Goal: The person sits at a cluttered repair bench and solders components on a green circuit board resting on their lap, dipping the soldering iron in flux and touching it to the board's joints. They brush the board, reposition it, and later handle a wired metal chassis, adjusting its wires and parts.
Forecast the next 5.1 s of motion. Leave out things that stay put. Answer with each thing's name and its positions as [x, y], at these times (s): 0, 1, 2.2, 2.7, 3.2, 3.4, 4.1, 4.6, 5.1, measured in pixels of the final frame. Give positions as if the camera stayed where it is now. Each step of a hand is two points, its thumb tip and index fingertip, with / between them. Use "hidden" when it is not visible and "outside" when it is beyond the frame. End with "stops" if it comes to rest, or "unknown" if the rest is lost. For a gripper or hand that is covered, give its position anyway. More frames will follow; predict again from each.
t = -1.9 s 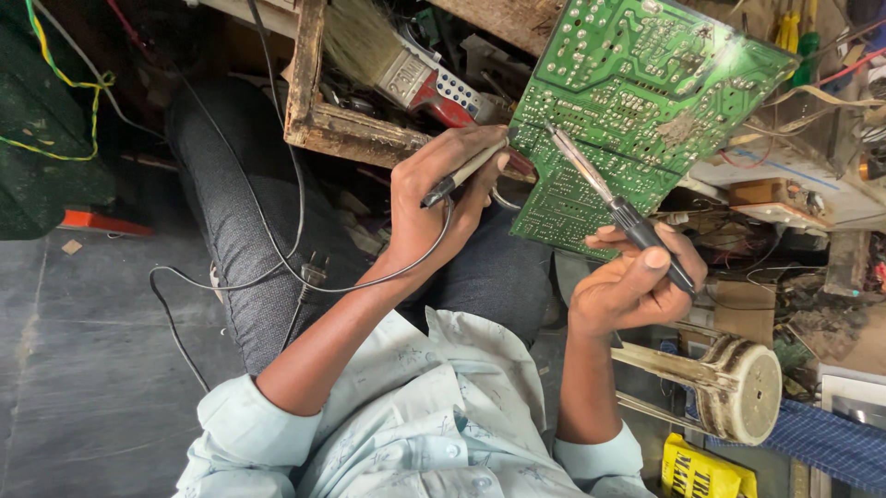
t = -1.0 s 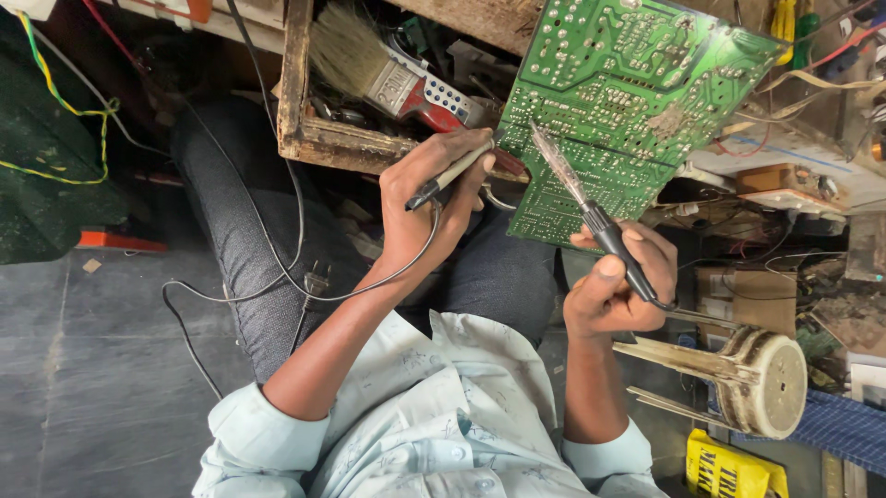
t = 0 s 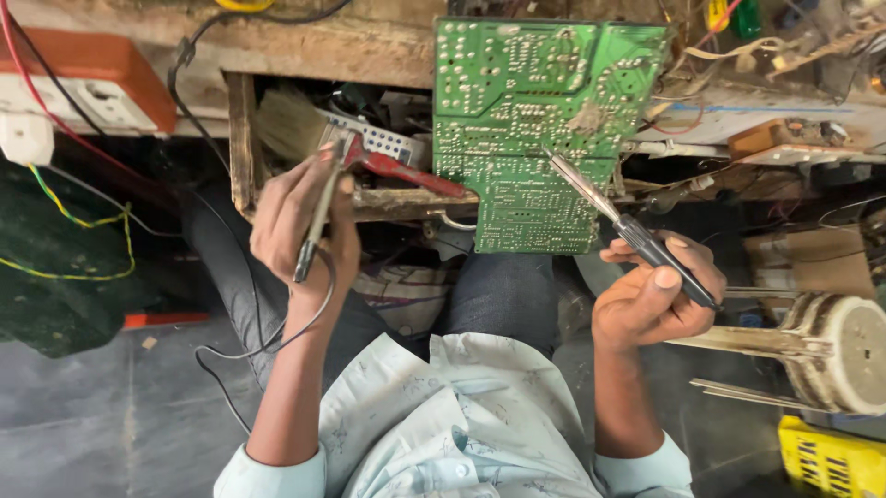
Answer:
black-handled soldering iron: [627, 227] [681, 244] [842, 214] hidden hidden hidden hidden hidden hidden
grey test probe with black lead: [320, 214] [304, 197] [261, 202] [230, 251] [304, 295] hidden hidden hidden hidden
large green circuit board with wired components: [540, 131] [540, 131] [540, 131] [540, 131] [540, 131] [540, 131] [539, 126] [486, 132] [562, 153]
left hand: [345, 175]/[332, 160] [321, 169]/[311, 153] [299, 164]/[277, 147] [261, 247]/[264, 234] [316, 300]/[325, 295] [345, 319]/[339, 306] [533, 129]/[532, 70] [574, 60]/[561, 31] [516, 165]/[488, 72]
right hand: [668, 268]/[684, 243] [721, 286]/[729, 266] [872, 263]/[841, 245] unknown

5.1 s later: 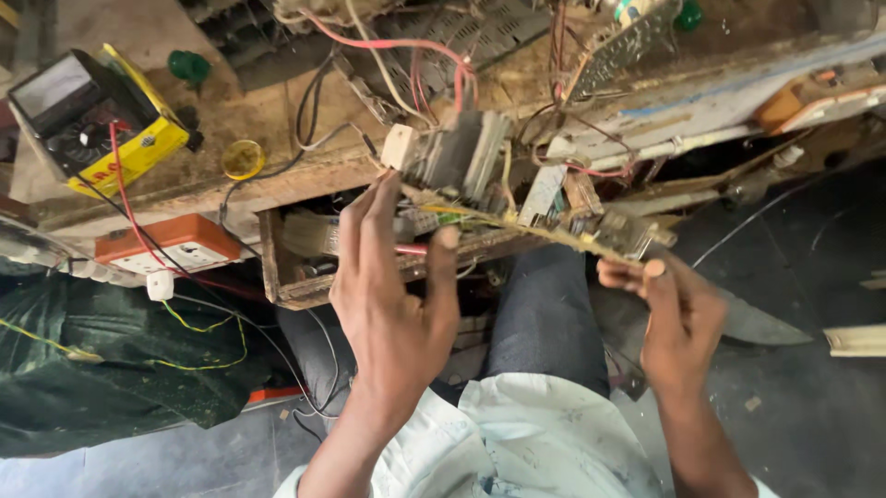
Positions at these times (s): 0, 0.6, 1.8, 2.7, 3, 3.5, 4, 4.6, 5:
large green circuit board with wired components: [515, 201] [537, 168] [538, 165] [538, 168] [534, 171] [532, 175] [529, 176] [540, 177] [533, 175]
left hand: [446, 230]/[394, 176] [482, 265]/[452, 247] [500, 280]/[476, 256] [500, 285]/[478, 260] [498, 285]/[476, 261] [496, 289]/[474, 264] [497, 291]/[474, 271] [507, 290]/[473, 270] [506, 280]/[471, 260]
right hand: [659, 264]/[625, 251] [666, 169]/[662, 133] [479, 82]/[480, 72] [489, 84]/[482, 75] [480, 77]/[473, 71] [481, 91]/[478, 82] [491, 97]/[492, 89] [491, 98]/[486, 90] [475, 93]/[468, 90]

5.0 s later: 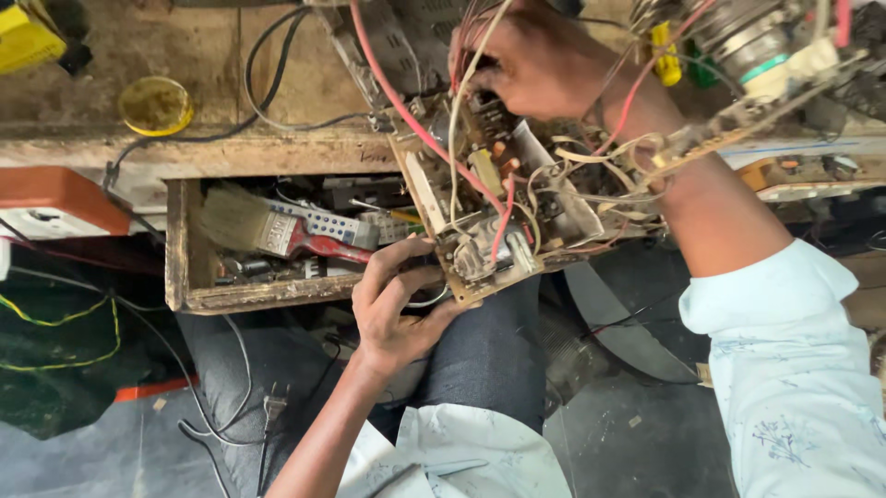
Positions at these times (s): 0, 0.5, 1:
right hand: [473, 80]/[467, 74] [493, 72]/[489, 60] [494, 82]/[486, 62]

